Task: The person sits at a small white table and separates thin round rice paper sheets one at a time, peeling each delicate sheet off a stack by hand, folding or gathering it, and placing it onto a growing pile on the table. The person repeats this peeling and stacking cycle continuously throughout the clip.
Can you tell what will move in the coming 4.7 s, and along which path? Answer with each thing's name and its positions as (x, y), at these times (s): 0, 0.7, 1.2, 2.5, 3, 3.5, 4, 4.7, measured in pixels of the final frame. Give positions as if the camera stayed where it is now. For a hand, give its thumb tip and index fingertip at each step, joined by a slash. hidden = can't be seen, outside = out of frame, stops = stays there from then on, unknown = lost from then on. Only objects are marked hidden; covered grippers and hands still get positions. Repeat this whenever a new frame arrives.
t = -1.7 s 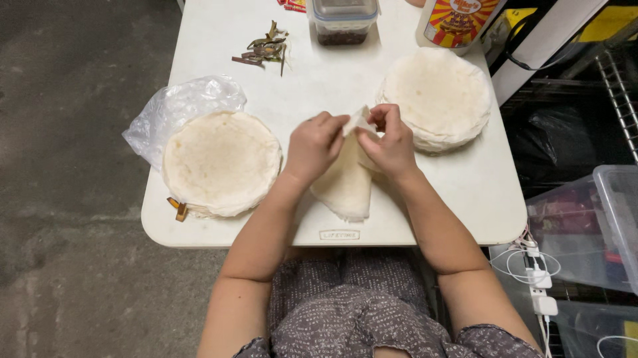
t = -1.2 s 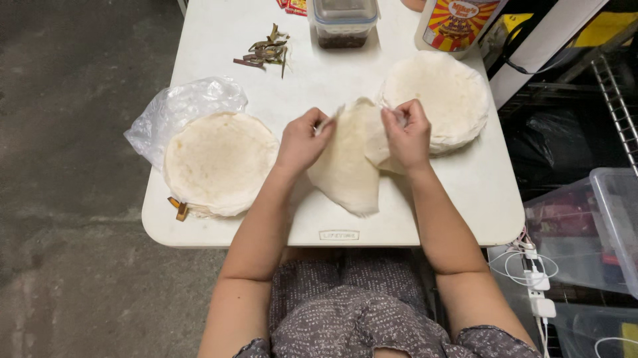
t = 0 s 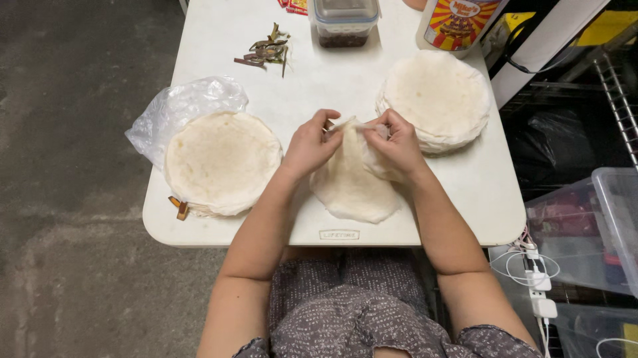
thin round rice paper sheet: (379, 157) (382, 154) (382, 161) (404, 120) (428, 95) (390, 111) (422, 77) (430, 90)
thin bunch of stuck-together rice paper sheets: (351, 174) (349, 166) (349, 179) (330, 168) (335, 167) stops
left hand: (341, 131)/(335, 119) (337, 116)/(326, 128) (355, 132)/(344, 132) (313, 123)/(307, 119) (315, 126)/(310, 121) stops
right hand: (366, 131)/(376, 130) (379, 121)/(387, 126) (360, 141)/(370, 130) (428, 66)/(427, 67) (453, 90)/(469, 71) (388, 68)/(389, 51) (466, 36)/(472, 15) (461, 101)/(475, 84)

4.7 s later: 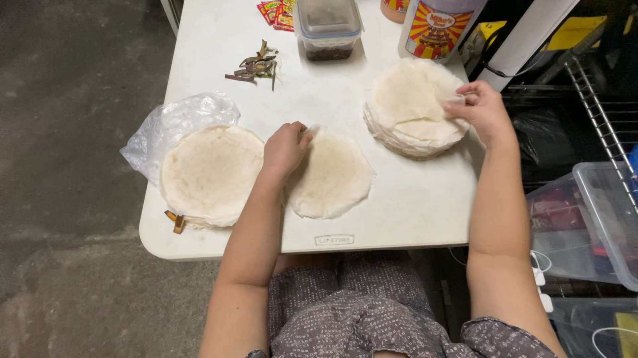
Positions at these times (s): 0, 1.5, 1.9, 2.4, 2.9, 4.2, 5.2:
thin bunch of stuck-together rice paper sheets: (329, 173) (329, 173) (329, 173) (331, 172) (341, 167) (343, 169) (322, 158)
left hand: (309, 136)/(304, 130) (310, 139)/(304, 130) (310, 140)/(304, 131) (310, 140)/(305, 131) (325, 131)/(324, 125) (323, 129)/(331, 136) (298, 138)/(318, 129)
right hand: (445, 106)/(457, 89) (445, 122)/(483, 89) (460, 100)/(490, 83) (453, 78)/(465, 79) (416, 94)/(429, 72) (340, 152)/(340, 140) (342, 129)/(346, 108)

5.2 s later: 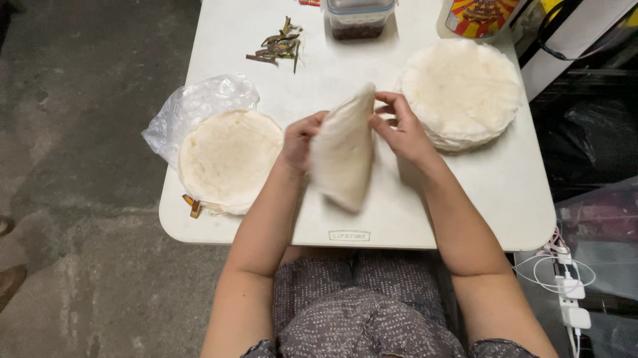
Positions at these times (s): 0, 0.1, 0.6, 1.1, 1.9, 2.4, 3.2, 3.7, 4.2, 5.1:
thin bunch of stuck-together rice paper sheets: (344, 147) (330, 151) (346, 141) (342, 139) (342, 141) (342, 142) (352, 133) (359, 132) (414, 137) (367, 143)
left hand: (319, 125)/(341, 115) (303, 119)/(328, 111) (272, 84)/(292, 83) (366, 144)/(357, 145) (349, 131)/(352, 135) (352, 134)/(354, 137) (356, 129)/(358, 130) (347, 120)/(350, 123) (350, 115)/(380, 130) (331, 128)/(322, 133)
right hand: (367, 116)/(373, 93) (374, 121)/(379, 87) (381, 117)/(386, 118) (373, 126)/(371, 116) (357, 135)/(367, 137) (367, 143)/(365, 143) (363, 130)/(375, 130) (378, 122)/(381, 128) (410, 110)/(419, 92) (379, 129)/(382, 118)

